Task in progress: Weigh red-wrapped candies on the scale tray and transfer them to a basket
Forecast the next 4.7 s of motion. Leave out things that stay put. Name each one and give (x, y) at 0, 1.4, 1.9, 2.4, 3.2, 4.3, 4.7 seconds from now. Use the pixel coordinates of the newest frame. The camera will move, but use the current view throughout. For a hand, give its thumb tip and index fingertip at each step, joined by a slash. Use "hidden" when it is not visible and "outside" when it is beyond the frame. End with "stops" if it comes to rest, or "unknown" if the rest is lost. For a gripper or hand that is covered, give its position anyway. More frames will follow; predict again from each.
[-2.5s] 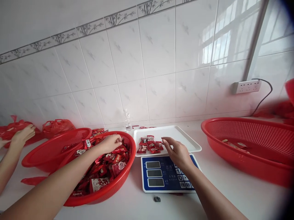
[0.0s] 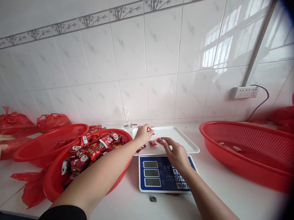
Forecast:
bunch of red-wrapped candies: (149, 130) (162, 144) (164, 139) (164, 139) hidden (80, 120) (68, 132)
left hand: (153, 131)/(152, 133) (168, 144)/(167, 146) (167, 144)/(164, 141) (167, 145)/(164, 141) unknown
right hand: (163, 140)/(159, 140) (170, 136)/(165, 137) (170, 137)/(165, 137) (170, 137)/(164, 137) (169, 138)/(165, 138) (164, 140)/(162, 141) (163, 140)/(162, 141)

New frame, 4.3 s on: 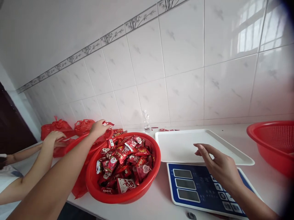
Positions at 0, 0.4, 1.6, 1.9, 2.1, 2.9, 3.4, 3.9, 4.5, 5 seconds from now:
bunch of red-wrapped candies: (107, 125) (98, 135) hidden hidden hidden hidden hidden hidden hidden hidden
red candy packet with white ends: hidden hidden hidden (136, 154) (132, 151) (181, 151) stops
handful of dark red candy packets: hidden hidden hidden hidden hidden (140, 143) (138, 131) (171, 145) (170, 150) (170, 150)
bunch of red and gold candy packets: hidden hidden (143, 151) (143, 151) (143, 151) (143, 151) (143, 151) (143, 151) (143, 151) (138, 157)
left hand: (111, 126)/(107, 127) (104, 134)/(100, 136) (138, 158)/(136, 157) (138, 160)/(137, 148) (133, 153)/(135, 149) (144, 147)/(142, 139) (142, 133)/(141, 133) (177, 155)/(178, 142) (152, 144)/(150, 135) (150, 162)/(151, 153)

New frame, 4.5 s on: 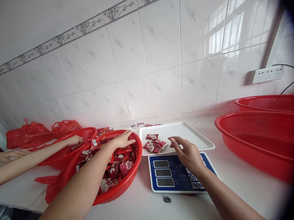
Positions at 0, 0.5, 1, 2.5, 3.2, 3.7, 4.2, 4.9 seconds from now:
bunch of red and gold candy packets: (124, 150) (120, 154) (121, 152) (152, 139) (153, 139) (159, 143) (152, 142) (149, 142)
left hand: (136, 140)/(134, 132) (133, 158)/(134, 149) (126, 145)/(127, 146) (153, 145)/(149, 142) (151, 133)/(152, 132) (167, 131)/(164, 137) (147, 136)/(149, 132) (137, 148)/(139, 133)
right hand: (171, 139)/(168, 141) (170, 139)/(168, 141) (170, 140)/(168, 141) (163, 148)/(160, 143) (165, 144)/(162, 140) (170, 140)/(165, 137) (161, 150)/(159, 139) (170, 149)/(159, 146)

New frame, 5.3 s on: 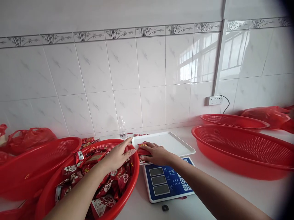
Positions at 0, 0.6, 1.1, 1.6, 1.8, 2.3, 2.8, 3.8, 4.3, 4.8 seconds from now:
bunch of red and gold candy packets: (143, 149) (149, 138) hidden hidden hidden hidden hidden hidden hidden hidden
pair of red candy packets: hidden (148, 151) (148, 151) (148, 151) (148, 151) (145, 150) (159, 143) hidden hidden hidden
few small red-wrapped candies: hidden hidden hidden hidden hidden hidden hidden hidden (104, 177) (107, 152)
left hand: (135, 148)/(133, 137) (129, 143)/(128, 135) (129, 143)/(129, 135) (130, 143)/(129, 136) (129, 142)/(129, 136) (128, 142)/(128, 135) (127, 162)/(130, 153) (113, 143)/(116, 140) (116, 142)/(117, 139) (120, 141)/(122, 141)
right hand: (141, 158)/(139, 146) (148, 137)/(150, 139) unknown

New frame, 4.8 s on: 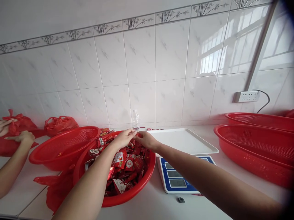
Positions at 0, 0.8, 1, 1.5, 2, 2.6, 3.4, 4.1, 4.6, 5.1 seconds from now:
few small red-wrapped candies: (137, 136) (163, 145) (174, 139) (174, 139) (174, 139) (174, 139) (174, 139) hidden hidden hidden
few red candy packets: hidden hidden hidden (129, 144) (139, 130) (167, 142) (170, 143) (160, 143) (157, 145) (162, 146)
left hand: (137, 132)/(138, 132) (132, 123)/(130, 121) (134, 123)/(132, 121) (130, 120)/(127, 118) (133, 122)/(129, 120) (137, 125)/(132, 122) (138, 125)/(134, 123) (138, 126)/(133, 123) (139, 130)/(136, 127) (134, 146)/(138, 139)
right hand: (133, 137)/(135, 140) (160, 137)/(163, 140) (155, 134)/(157, 134) (131, 153)/(126, 142) (142, 135)/(139, 131) (174, 141)/(166, 138) (171, 137)/(168, 139) (157, 145)/(156, 136) (157, 145)/(156, 141) (178, 145)/(174, 142)

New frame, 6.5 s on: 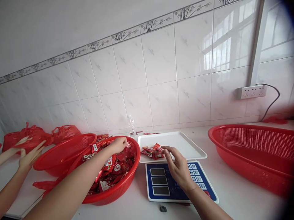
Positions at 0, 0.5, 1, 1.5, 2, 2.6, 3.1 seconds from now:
small red-wrapped candy: (127, 145) (148, 142) (151, 144) hidden hidden hidden hidden
left hand: (126, 143)/(125, 146) (148, 141)/(146, 144) (152, 141)/(151, 144) (154, 143)/(154, 145) (153, 141)/(153, 139) (125, 147)/(126, 147) (129, 159)/(129, 156)
right hand: (165, 151)/(161, 149) (169, 146)/(166, 144) (168, 146)/(165, 143) (169, 147)/(168, 137) (168, 147)/(168, 135) (165, 147)/(165, 139) (166, 147)/(165, 139)

